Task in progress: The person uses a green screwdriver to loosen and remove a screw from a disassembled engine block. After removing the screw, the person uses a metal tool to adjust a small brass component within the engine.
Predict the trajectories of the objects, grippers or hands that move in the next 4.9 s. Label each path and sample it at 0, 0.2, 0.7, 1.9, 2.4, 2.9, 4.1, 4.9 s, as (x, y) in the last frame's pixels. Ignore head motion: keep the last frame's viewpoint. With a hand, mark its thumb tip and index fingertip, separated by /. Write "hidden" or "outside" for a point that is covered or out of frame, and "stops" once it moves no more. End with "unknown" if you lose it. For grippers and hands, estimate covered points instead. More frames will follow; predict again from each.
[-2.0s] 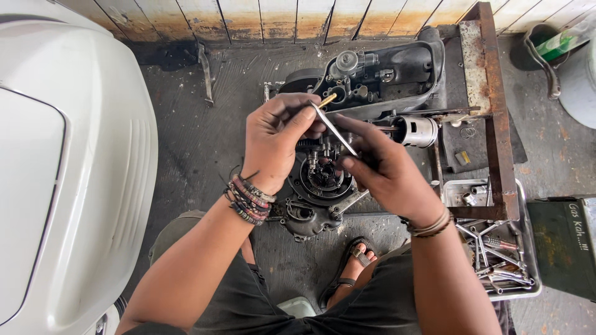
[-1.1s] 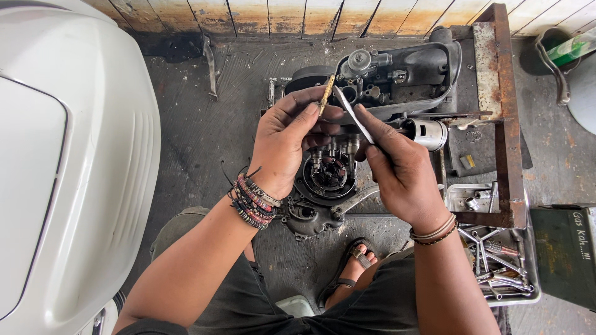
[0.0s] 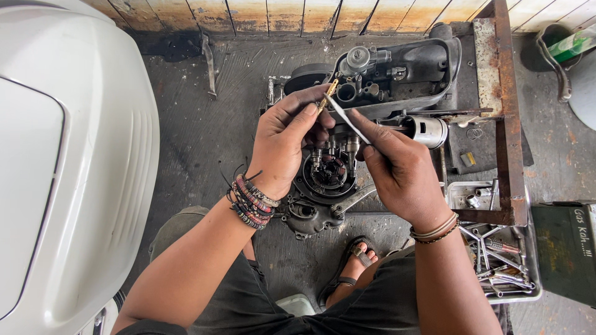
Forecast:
green-handled flathead screwdriver: (363, 138) (363, 138) (366, 134) (371, 134) (369, 135) (368, 136) (373, 135) (404, 135)
small brass jet tube: (328, 96) (328, 96) (328, 94) (327, 99) (326, 99) (328, 100) (333, 99) (366, 128)
left hand: (316, 107)/(330, 89) (317, 106)/(330, 88) (319, 108)/(328, 89) (315, 107)/(332, 94) (312, 108)/(331, 94) (314, 109)/(332, 96) (320, 105)/(333, 94) (350, 124)/(370, 118)
right hand: (367, 149)/(354, 113) (367, 149)/(353, 113) (371, 148)/(358, 110) (374, 145)/(363, 107) (372, 146)/(361, 111) (372, 148)/(359, 113) (374, 143)/(355, 105) (389, 117)/(373, 120)

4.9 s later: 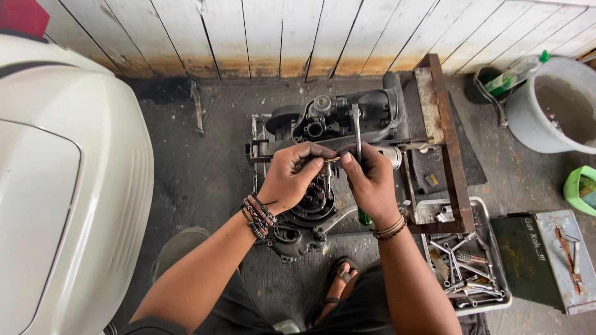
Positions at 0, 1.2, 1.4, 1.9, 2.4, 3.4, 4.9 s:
left hand: (319, 156)/(334, 152) (329, 164)/(330, 164) (326, 161)/(329, 166) (330, 164)/(330, 167) (325, 157)/(334, 163) (325, 162)/(328, 166) (328, 162)/(325, 176)
right hand: (348, 150)/(337, 153) (343, 156)/(340, 176) (342, 158)/(339, 176) (342, 158)/(338, 175) (350, 155)/(341, 174) (345, 159)/(340, 176) (342, 164)/(338, 180)

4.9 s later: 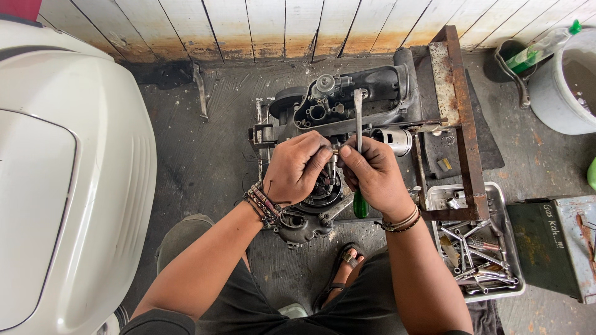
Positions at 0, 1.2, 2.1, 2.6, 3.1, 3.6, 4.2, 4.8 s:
green-handled flathead screwdriver: (359, 153) (359, 153) (362, 151) (365, 151) (362, 151) (373, 151) stops
left hand: (328, 145)/(326, 160) (330, 144)/(328, 159) (323, 135)/(323, 157) (324, 140)/(327, 154) (324, 140)/(323, 152) (333, 143)/(334, 146) (333, 146)/(339, 145) (328, 145)/(328, 156)
right hand: (345, 147)/(340, 164) (345, 148)/(341, 164) (347, 144)/(343, 161) (346, 145)/(343, 158) (345, 145)/(341, 161) (349, 143)/(348, 155) (350, 145)/(346, 155) (345, 147)/(345, 160)

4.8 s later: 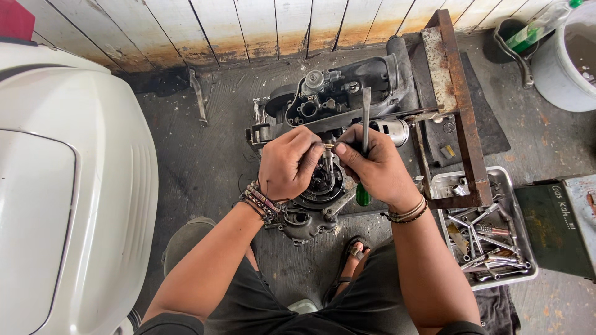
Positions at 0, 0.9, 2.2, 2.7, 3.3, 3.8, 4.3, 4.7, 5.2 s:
left hand: (318, 142)/(320, 152) (327, 144)/(324, 146) (327, 148)/(329, 147) (329, 147)/(330, 149) (324, 148)/(324, 153) (315, 141)/(322, 153) (325, 142)/(330, 141) (317, 137)/(320, 148) (322, 140)/(328, 139)
right hand: (338, 142)/(339, 154) (342, 139)/(341, 155) (346, 136)/(342, 160) (350, 129)/(346, 157) (340, 137)/(340, 151) (336, 141)/(334, 147) (344, 135)/(337, 158) (337, 139)/(331, 146) (340, 136)/(336, 145)

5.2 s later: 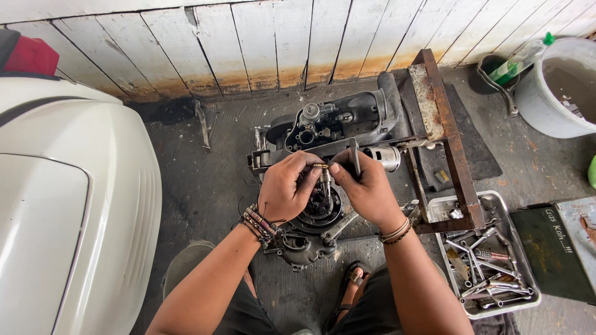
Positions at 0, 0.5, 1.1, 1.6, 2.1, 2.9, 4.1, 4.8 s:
left hand: (319, 166)/(324, 165) (324, 167)/(324, 169) (320, 168)/(323, 167) (326, 171)/(325, 165) (319, 168)/(319, 174) (316, 164)/(316, 178) (320, 167)/(323, 159) (322, 163)/(319, 157)

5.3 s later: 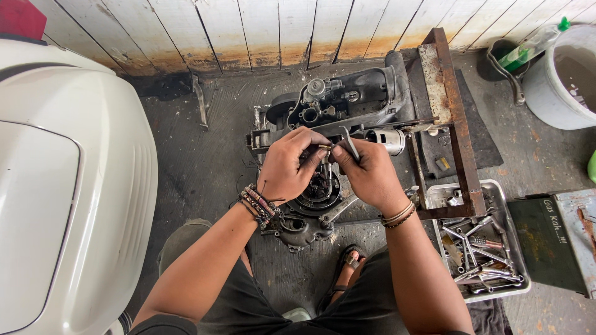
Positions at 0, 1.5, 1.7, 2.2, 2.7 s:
right hand: (337, 148)/(335, 163) (339, 144)/(337, 161) (334, 148)/(332, 153) (337, 151)/(336, 163) (330, 151)/(327, 150)

